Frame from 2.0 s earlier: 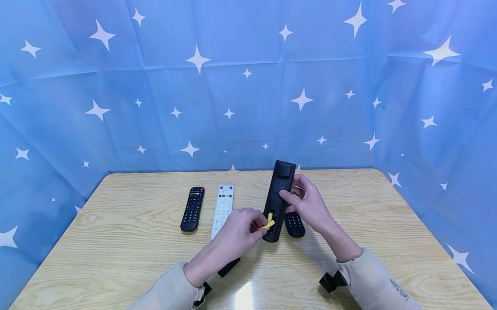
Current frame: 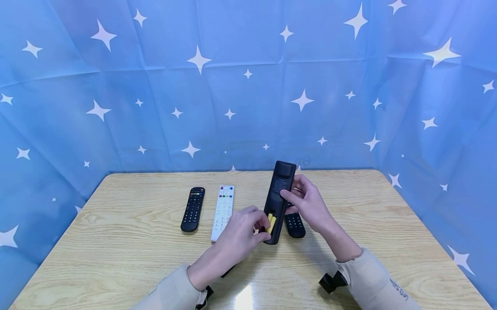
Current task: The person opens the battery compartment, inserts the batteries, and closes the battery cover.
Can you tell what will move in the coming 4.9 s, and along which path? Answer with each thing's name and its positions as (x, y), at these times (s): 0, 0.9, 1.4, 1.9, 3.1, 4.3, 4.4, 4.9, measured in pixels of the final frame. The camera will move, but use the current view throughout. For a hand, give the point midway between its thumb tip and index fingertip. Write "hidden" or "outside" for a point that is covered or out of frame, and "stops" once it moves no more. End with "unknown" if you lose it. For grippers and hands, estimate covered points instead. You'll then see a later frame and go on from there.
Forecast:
left hand: (276, 233) (277, 219) (278, 219) (278, 219) (277, 217) (275, 217) (275, 216) (269, 224)

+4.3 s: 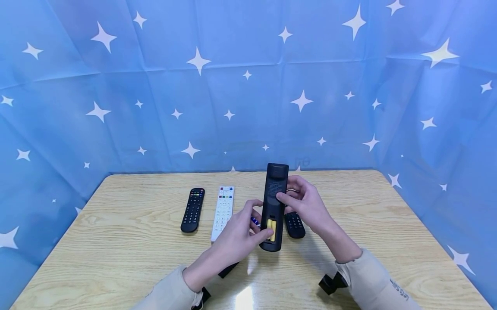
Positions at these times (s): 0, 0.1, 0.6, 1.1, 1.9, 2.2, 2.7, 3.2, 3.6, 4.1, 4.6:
black battery cover: (228, 269) (228, 269) (228, 269) (228, 269) (228, 266) (227, 271) (232, 271) (236, 268) (240, 264) (245, 257) (255, 246)
left hand: (275, 217) (275, 217) (269, 225) (255, 251) (241, 263) (242, 265) (246, 264) (250, 261) (254, 257) (258, 250) (265, 240)

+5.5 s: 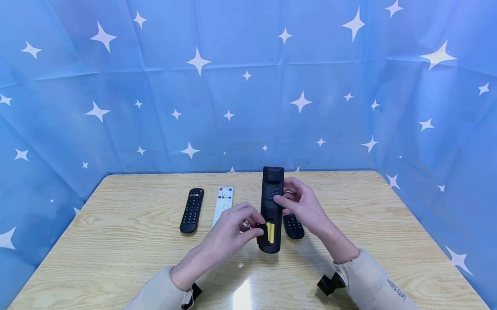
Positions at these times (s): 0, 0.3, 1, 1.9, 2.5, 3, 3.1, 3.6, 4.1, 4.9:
left hand: (270, 229) (272, 227) (275, 228) (276, 230) (275, 228) (274, 227) (274, 227) (273, 225) (268, 216) (269, 216)

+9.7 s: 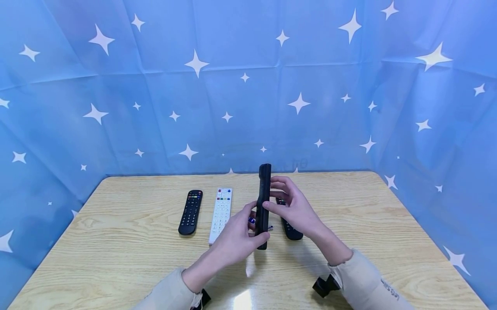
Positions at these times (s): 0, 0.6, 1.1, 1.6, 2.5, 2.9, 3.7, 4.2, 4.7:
long black remote control: (263, 207) (264, 208) (265, 209) (273, 207) (297, 204) (304, 207) (312, 214) stops
left hand: (271, 217) (272, 217) (277, 220) (273, 222) (272, 236) (272, 239) (271, 242) stops
right hand: (272, 191) (272, 191) (272, 192) (279, 190) (297, 186) (304, 190) (310, 199) stops

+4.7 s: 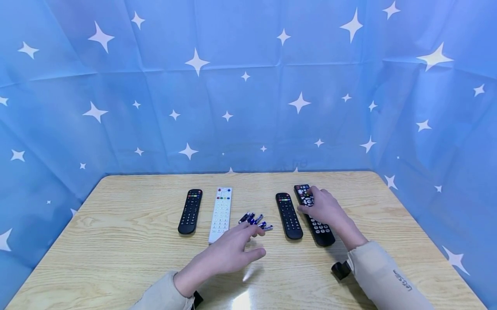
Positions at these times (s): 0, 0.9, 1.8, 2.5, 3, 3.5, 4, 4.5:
right hand: (310, 201) (295, 199) (287, 202) (286, 204) (287, 200) (286, 196) (285, 191) (286, 188)

